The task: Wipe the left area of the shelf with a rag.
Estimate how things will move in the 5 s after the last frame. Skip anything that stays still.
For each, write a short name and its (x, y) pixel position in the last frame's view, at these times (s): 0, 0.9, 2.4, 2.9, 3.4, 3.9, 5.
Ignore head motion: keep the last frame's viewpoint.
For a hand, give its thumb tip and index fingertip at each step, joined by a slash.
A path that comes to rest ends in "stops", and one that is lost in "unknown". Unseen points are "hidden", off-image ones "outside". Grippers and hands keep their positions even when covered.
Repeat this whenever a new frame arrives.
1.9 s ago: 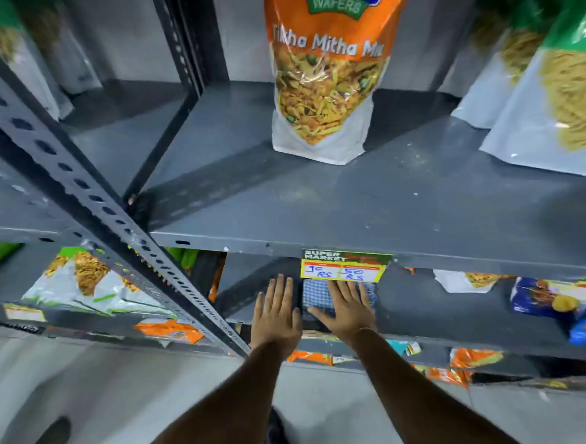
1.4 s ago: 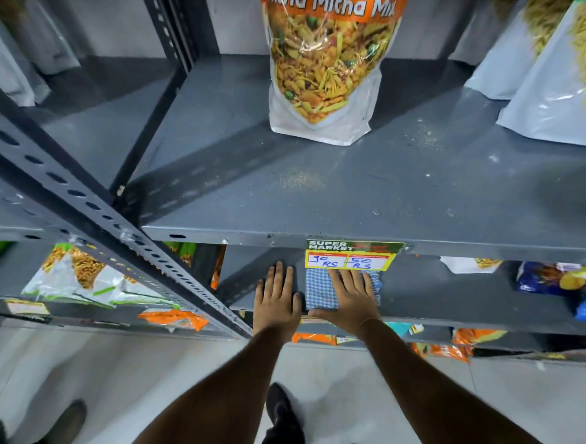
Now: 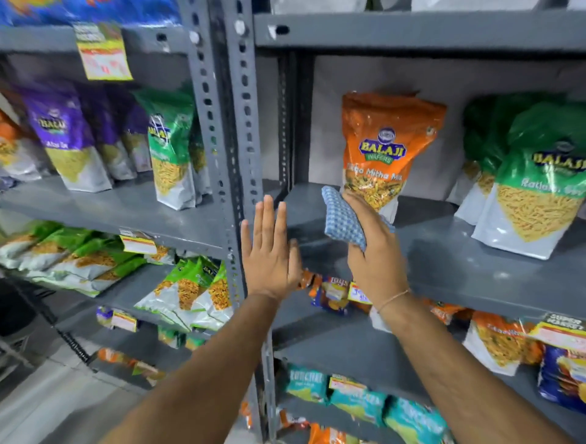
blue checkered rag: (342, 219) (336, 187) (317, 212) (314, 211) (332, 243) (330, 241) (429, 201)
left hand: (289, 241)/(275, 203) (287, 229)/(280, 193) (289, 227)/(281, 193) (291, 226)/(282, 193) (279, 230)/(266, 195) (280, 231)/(266, 196) (330, 233)/(323, 200)
right hand: (356, 236)/(347, 196) (298, 185)/(300, 187) (282, 221)/(277, 208) (277, 220)/(271, 215) (299, 253)/(283, 229) (293, 255)/(279, 234) (436, 198)/(427, 193)

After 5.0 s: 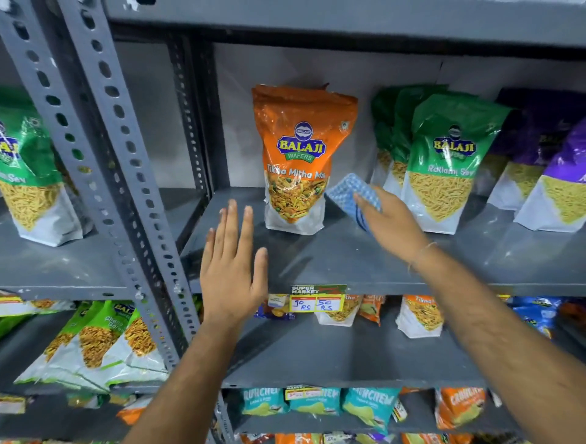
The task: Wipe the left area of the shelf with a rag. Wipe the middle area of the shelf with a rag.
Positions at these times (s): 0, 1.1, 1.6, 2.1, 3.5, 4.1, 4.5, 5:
blue checkered rag: (353, 196) (331, 182) (367, 209) (363, 200) (391, 248) (391, 254) (348, 262) (320, 247)
left hand: (258, 247)/(245, 211) (259, 247)/(249, 229) (258, 248)/(249, 226) (258, 249)/(249, 225) (258, 250)/(248, 219) (246, 252)/(240, 221) (241, 255)/(235, 227) (240, 257)/(234, 228)
right hand: (360, 194)/(351, 189) (327, 182)/(324, 186) (343, 219)/(336, 215) (330, 201)/(327, 197) (348, 246)/(340, 234) (346, 242)/(347, 228) (304, 274)/(309, 244) (298, 245)/(283, 235)

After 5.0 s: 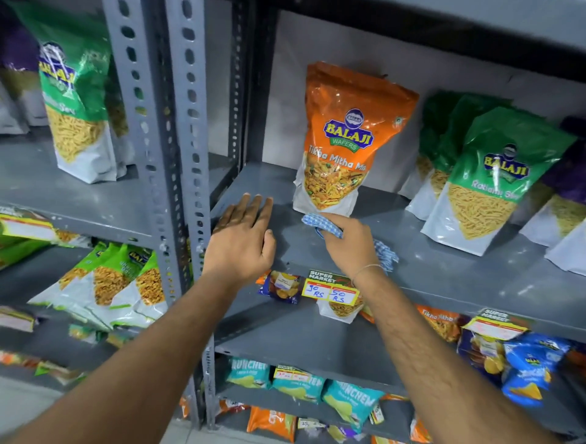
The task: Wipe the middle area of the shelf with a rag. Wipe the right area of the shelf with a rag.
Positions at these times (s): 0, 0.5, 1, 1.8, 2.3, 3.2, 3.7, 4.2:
blue checkered rag: (346, 238) (331, 208) (312, 232) (334, 248) (350, 271) (367, 268) (535, 257) (556, 229)
left hand: (266, 231)/(264, 202) (266, 229)/(263, 201) (267, 230)/(265, 201) (266, 229)/(262, 206) (265, 233)/(259, 213) (276, 226)/(262, 192) (418, 259)/(405, 226) (411, 262)/(397, 237)
right hand: (325, 232)/(312, 218) (333, 217)/(321, 198) (311, 247)/(286, 227) (347, 247)/(327, 230) (356, 281)/(333, 265) (373, 278)/(361, 256) (539, 258)/(530, 246) (561, 225)/(549, 219)

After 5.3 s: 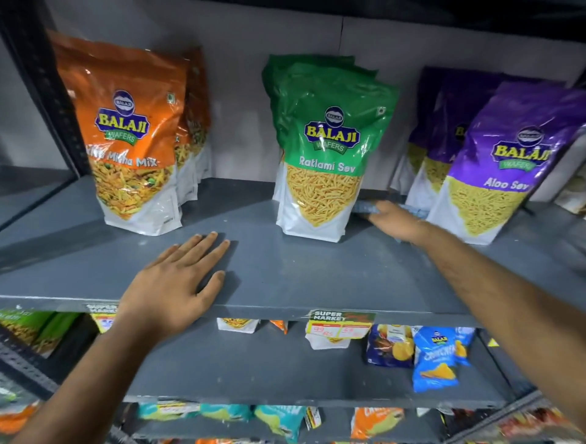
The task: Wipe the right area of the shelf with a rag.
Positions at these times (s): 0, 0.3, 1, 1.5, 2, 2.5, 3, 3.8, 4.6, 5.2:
blue checkered rag: (380, 209) (379, 194) (379, 226) (388, 224) (386, 219) (386, 279) (394, 263) (290, 251) (269, 271) (363, 263)
right hand: (362, 213)/(359, 213) (378, 194)/(367, 187) (358, 232)/(353, 222) (365, 229)/(361, 211) (389, 230)/(380, 218) (346, 264)/(344, 248) (367, 262)/(365, 244) (277, 253)/(275, 244) (270, 277)/(260, 266) (327, 265)/(321, 243)

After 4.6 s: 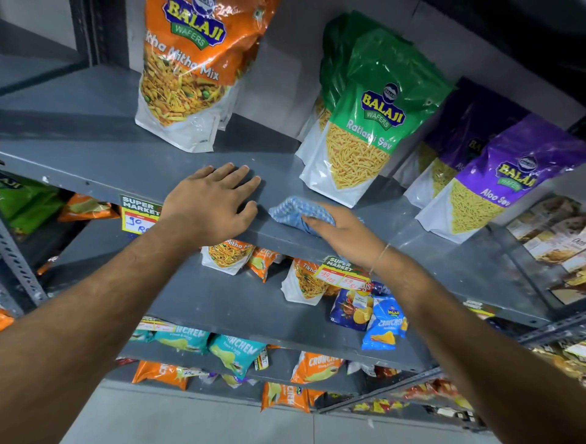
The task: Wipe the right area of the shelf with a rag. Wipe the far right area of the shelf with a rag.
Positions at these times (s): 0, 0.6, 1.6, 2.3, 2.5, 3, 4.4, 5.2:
blue checkered rag: (302, 214) (380, 229) (354, 228) (305, 217) (337, 222) (304, 234) (409, 254) (542, 211)
left hand: (253, 200)/(256, 174) (256, 201)/(257, 174) (255, 200)/(259, 171) (253, 200)/(258, 174) (252, 199)/(257, 172) (249, 185)/(256, 163) (301, 208)/(301, 178) (425, 255)/(413, 225)
right hand: (303, 219)/(293, 208) (351, 222)/(345, 204) (329, 232)/(327, 204) (278, 211)/(273, 189) (329, 217)/(328, 204) (283, 244)/(278, 213) (450, 234)/(414, 230) (536, 217)/(530, 211)

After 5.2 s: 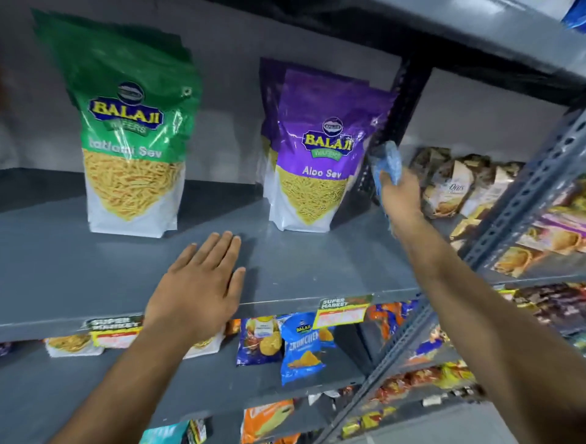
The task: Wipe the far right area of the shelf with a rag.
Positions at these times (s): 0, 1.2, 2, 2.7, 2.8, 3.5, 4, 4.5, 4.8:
blue checkered rag: (386, 170) (370, 187) (370, 224) (382, 221) (384, 234) (378, 237) (360, 240) (349, 252) (295, 268)
left hand: (239, 268)/(236, 234) (242, 269)/(241, 237) (240, 269)/(238, 236) (239, 271)/(236, 242) (239, 271)/(236, 242) (240, 270)/(238, 239) (240, 270)/(238, 238) (236, 266)/(236, 232) (231, 256)/(230, 227)
right hand: (382, 179)/(378, 173) (362, 192)/(361, 197) (362, 233)/(359, 222) (382, 227)/(378, 224) (386, 239)/(382, 234) (379, 241)/(375, 231) (361, 235)/(351, 229) (330, 251)/(322, 237) (288, 275)/(274, 260)

